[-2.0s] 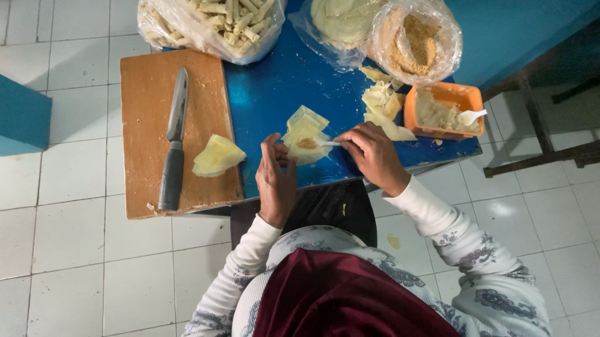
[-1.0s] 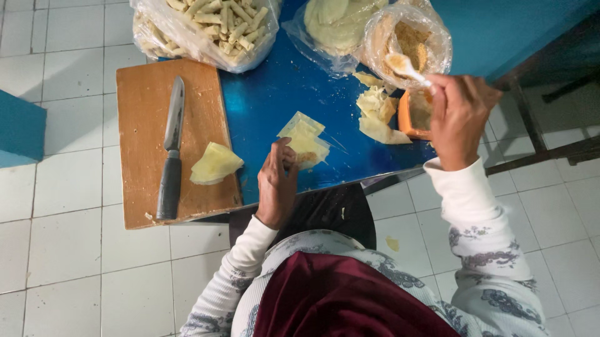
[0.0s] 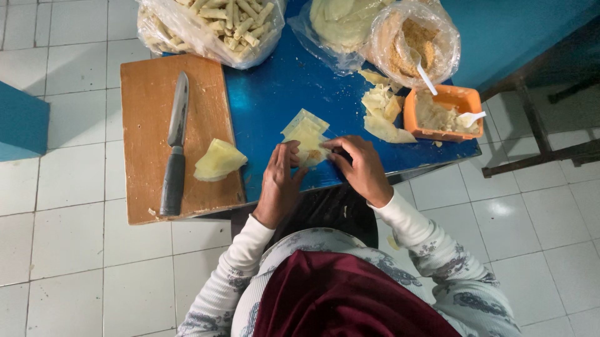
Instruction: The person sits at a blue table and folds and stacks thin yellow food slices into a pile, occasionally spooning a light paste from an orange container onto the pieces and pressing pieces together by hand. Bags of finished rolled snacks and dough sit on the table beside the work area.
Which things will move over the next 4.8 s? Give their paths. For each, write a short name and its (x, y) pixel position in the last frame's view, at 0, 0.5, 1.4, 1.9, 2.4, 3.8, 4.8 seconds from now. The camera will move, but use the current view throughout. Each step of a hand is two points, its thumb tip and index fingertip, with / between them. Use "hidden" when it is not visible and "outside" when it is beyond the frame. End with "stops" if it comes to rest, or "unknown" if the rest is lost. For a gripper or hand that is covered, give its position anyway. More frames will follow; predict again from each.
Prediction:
thin yellow pastry wrapper: (308, 150) (308, 148) (307, 145) (308, 142) (308, 142) (304, 134) hidden
left hand: (306, 171)/(298, 143) (307, 172)/(300, 145) (311, 172)/(304, 151) (302, 145)/(301, 146) (305, 149)/(304, 148) (309, 169)/(306, 147) (320, 171)/(319, 149)
right hand: (330, 155)/(326, 144) (329, 151)/(325, 132) (323, 155)/(321, 149) (318, 147)/(315, 141) (314, 154)/(315, 145) (324, 134)/(303, 117) outside

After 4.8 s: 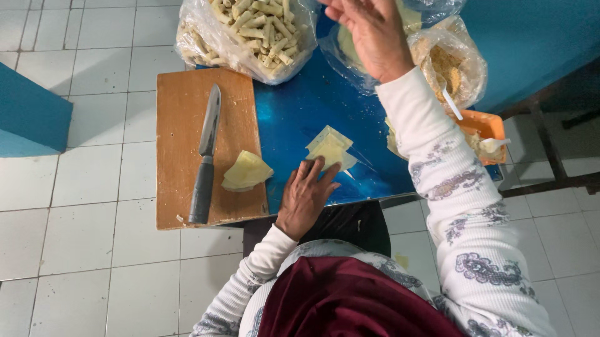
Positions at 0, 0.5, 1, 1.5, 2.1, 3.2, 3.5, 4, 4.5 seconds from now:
white plastic filling spoon: (449, 100) (449, 105) (462, 82) (452, 89) (452, 88) (344, 159) (351, 159) (448, 83) (452, 86)
left hand: (337, 186)/(337, 163) (334, 187)/(337, 164) (333, 187)/(336, 165) (333, 187)/(336, 165) (331, 186)/(334, 166) (310, 160)/(307, 163) (311, 162)/(309, 162) (313, 157)/(309, 161) (314, 161)/(312, 157)
right hand: (353, 1)/outside (447, 97)/(455, 92) (473, 89)/(472, 84) (470, 102)/(467, 96) (469, 100)/(465, 93) (369, 166)/(361, 161) (378, 169)/(368, 161) (463, 90)/(454, 83) (351, 160)/(354, 151)

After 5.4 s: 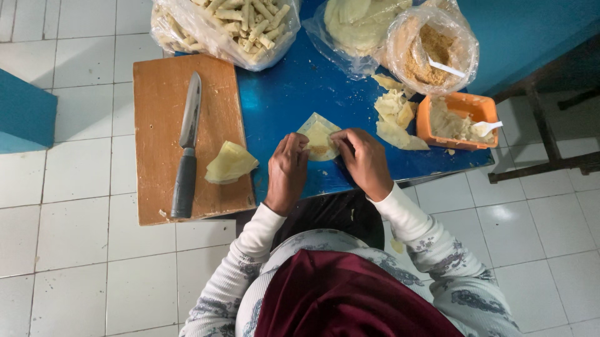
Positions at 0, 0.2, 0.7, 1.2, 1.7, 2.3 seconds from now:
left hand: (305, 149)/(304, 143) (308, 147)/(307, 139) (318, 166)/(314, 147) (312, 142)/(313, 142) stops
right hand: (338, 142)/(337, 138) (336, 146)/(331, 138) (333, 150)/(332, 146) (327, 147)/(323, 141) (324, 147)/(324, 142) (321, 146)/(322, 139)

